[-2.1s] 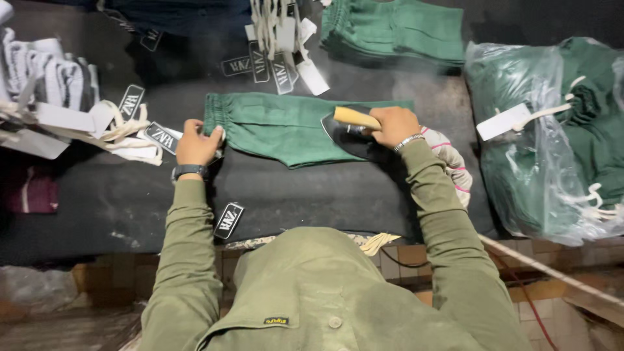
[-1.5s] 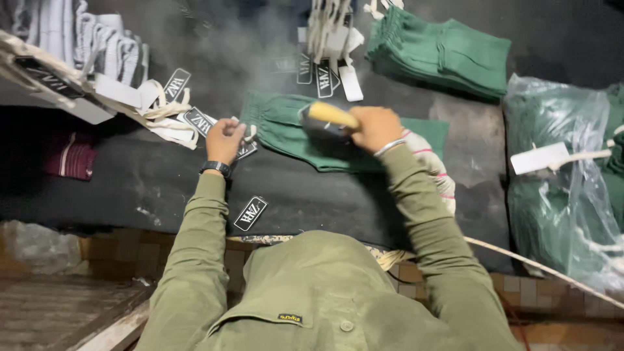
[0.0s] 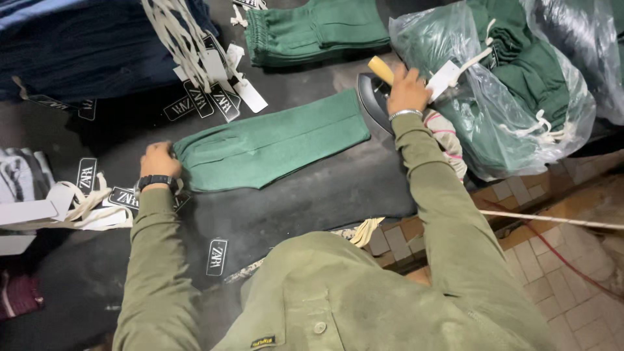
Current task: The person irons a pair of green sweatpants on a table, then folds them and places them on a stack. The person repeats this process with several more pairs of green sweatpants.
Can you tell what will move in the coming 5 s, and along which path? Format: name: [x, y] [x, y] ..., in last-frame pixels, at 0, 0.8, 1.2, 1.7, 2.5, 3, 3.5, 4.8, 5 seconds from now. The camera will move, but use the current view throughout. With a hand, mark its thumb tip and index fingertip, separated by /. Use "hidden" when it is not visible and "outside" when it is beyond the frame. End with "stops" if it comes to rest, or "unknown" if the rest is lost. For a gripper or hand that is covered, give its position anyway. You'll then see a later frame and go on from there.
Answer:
black steam iron with wooden handle: [378, 94] [387, 96] [387, 96] [387, 96] [332, 119] [267, 119] [265, 106] [375, 101] [382, 88]
green sweatpants: [273, 142] [254, 137] [259, 147] [256, 147] [264, 145] [254, 150] [256, 149] [269, 146] [269, 143]
left hand: [173, 148]/[169, 133] [166, 192]/[165, 184] [174, 191]/[164, 192] [178, 193]/[171, 199] [186, 187]/[175, 185] [186, 186]/[172, 180] [181, 188]/[175, 184] [178, 191]/[162, 188] [175, 188]/[160, 186]
right hand: [397, 87]/[402, 66] [360, 123]/[359, 119] [331, 129]/[334, 111] [328, 132]/[331, 97] [347, 114]/[347, 101] [280, 117]/[278, 102] [273, 105]/[276, 88] [379, 102]/[392, 87] [395, 86]/[404, 70]

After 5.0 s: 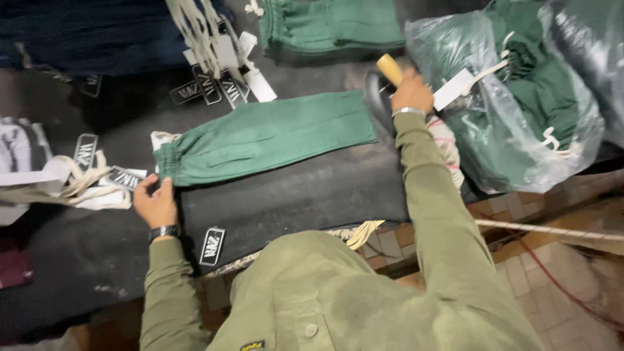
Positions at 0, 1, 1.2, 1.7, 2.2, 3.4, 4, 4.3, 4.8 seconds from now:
green sweatpants: [268, 137] [254, 136] [233, 140] [232, 143] [225, 143] [227, 143] [234, 136] [235, 140] [300, 80]
left hand: [167, 174]/[152, 171] [252, 141]/[234, 118] [246, 138]/[225, 114] [246, 158]/[241, 145] [222, 168]/[216, 156] [233, 169]/[229, 164] [178, 162]/[158, 162] [185, 159]/[169, 158] [232, 84]/[215, 74]
right hand: [399, 93]/[410, 78] [302, 133]/[313, 121] [282, 162]/[288, 134] [303, 161]/[300, 133] [257, 162]/[264, 130] [268, 155]/[264, 130] [295, 143]/[291, 136] [297, 140]/[292, 135] [378, 92]/[377, 88]

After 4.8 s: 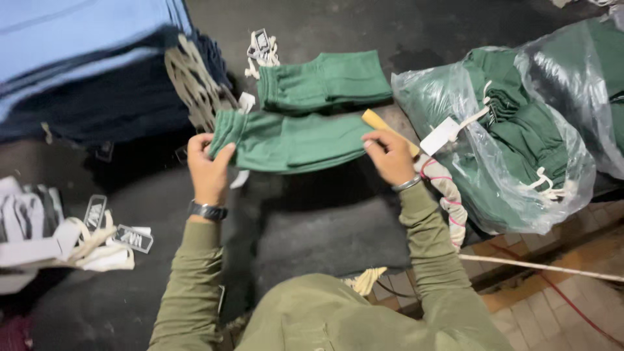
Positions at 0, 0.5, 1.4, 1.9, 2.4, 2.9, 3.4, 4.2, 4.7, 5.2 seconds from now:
green sweatpants: [293, 141] [328, 81] [331, 68] [325, 77] [326, 87] stops
green sweatpants: hidden hidden hidden hidden [509, 90] [498, 84] [512, 76] [531, 113] [397, 195] [352, 199]
left hand: [231, 146]/[215, 139] [284, 89]/[271, 81] [276, 80]/[264, 73] [278, 90]/[268, 87] [276, 213]/[272, 203] [276, 213]/[272, 203] [274, 211]/[272, 202] [277, 212]/[273, 201] [294, 247]/[269, 209] [246, 236]/[227, 227]
right hand: [369, 145]/[368, 141] [400, 122]/[408, 113] [390, 64]/[390, 59] [379, 79]/[379, 73] [459, 109]/[460, 105] [477, 90]/[505, 73] [532, 81]/[546, 87] [556, 168]/[565, 154] [307, 244]/[302, 237] [335, 230]/[340, 211]

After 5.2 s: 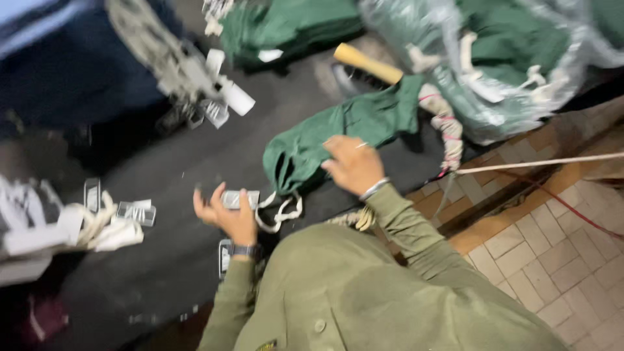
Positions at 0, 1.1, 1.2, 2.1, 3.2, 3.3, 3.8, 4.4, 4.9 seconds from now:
black steam iron with wooden handle: [365, 72] [365, 72] [365, 72] [365, 72] [365, 72] [365, 72] [365, 72] [346, 74] [349, 68]
green sweatpants: [336, 132] [248, 181] [247, 181] [250, 178] [183, 159] [158, 138] [239, 149] [236, 149] [232, 150]
left hand: [243, 193]/[222, 186] [193, 227]/[186, 224] [226, 223]/[217, 218] [244, 211]/[230, 223] [62, 209]/[50, 207] [75, 215]/[66, 217] [233, 195]/[229, 196] stops
right hand: [325, 166]/[327, 146] [347, 151]/[352, 141] [354, 146]/[366, 140] [351, 152]/[364, 146] [313, 111]/[310, 106] [304, 101]/[301, 96] [345, 118]/[342, 109] [340, 84]/[346, 53] [357, 71]/[362, 54]

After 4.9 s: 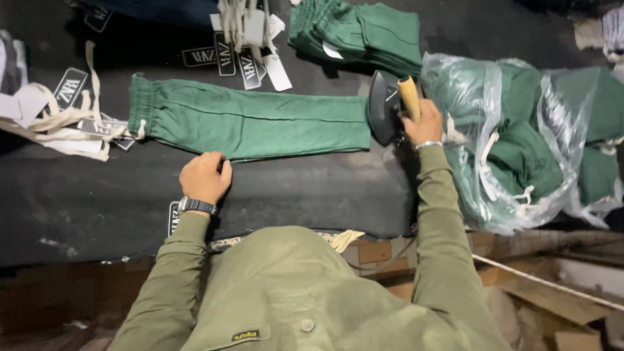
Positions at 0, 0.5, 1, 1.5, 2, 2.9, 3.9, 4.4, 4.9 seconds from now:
black steam iron with wooden handle: [392, 106] [325, 109] [291, 115] [245, 114] [180, 129] [391, 113] [396, 119] stops
green sweatpants: [250, 121] [244, 122] [248, 124] [242, 135] [264, 115] [267, 125] [250, 124] stops
left hand: [228, 160]/[221, 161] [149, 118]/[130, 115] [143, 126]/[133, 125] [139, 127]/[139, 124] [134, 126]/[130, 128] [159, 95]/[162, 75] [120, 151]/[112, 131] [126, 140]/[110, 141] [121, 140]/[105, 136]
right hand: [397, 112]/[409, 101] [331, 110]/[344, 102] [297, 121]/[310, 110] [259, 116]/[269, 105] [202, 130]/[200, 117] [407, 116]/[420, 99] [373, 155]/[371, 146] [363, 148]/[371, 148] [327, 137]/[341, 107]

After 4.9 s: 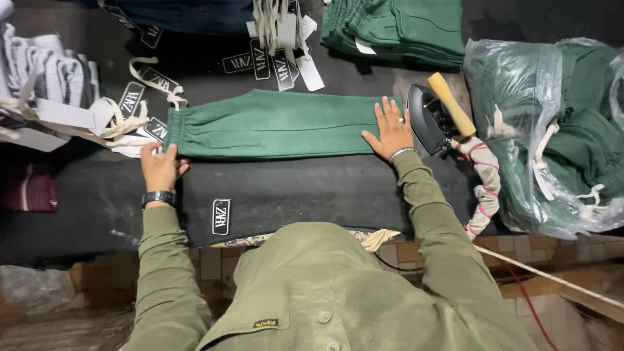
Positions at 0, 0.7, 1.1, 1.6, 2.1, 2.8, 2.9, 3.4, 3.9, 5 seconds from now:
black steam iron with wooden handle: [437, 113] [399, 120] [309, 111] [232, 106] [300, 120] [437, 99] [441, 108] stops
green sweatpants: [285, 125] [277, 125] [276, 126] [285, 134] [274, 134] [291, 125] [291, 125] [269, 125] [243, 123] [244, 126]
left hand: [173, 143]/[160, 140] [189, 141]/[169, 134] [178, 146]/[163, 140] [175, 141]/[167, 140] [172, 150]/[164, 146] [197, 145]/[174, 135] [249, 153]/[237, 136] [326, 156]/[301, 111] [229, 142]/[220, 139] [184, 139]/[159, 137]
right hand: [362, 133]/[377, 102] [411, 122]/[422, 113] [320, 115]/[333, 100] [253, 114]/[257, 102] [316, 129]/[319, 119] [440, 107]/[457, 92] [409, 120]/[418, 110] [366, 127]/[373, 110] [311, 153]/[311, 129] [302, 150]/[299, 141]

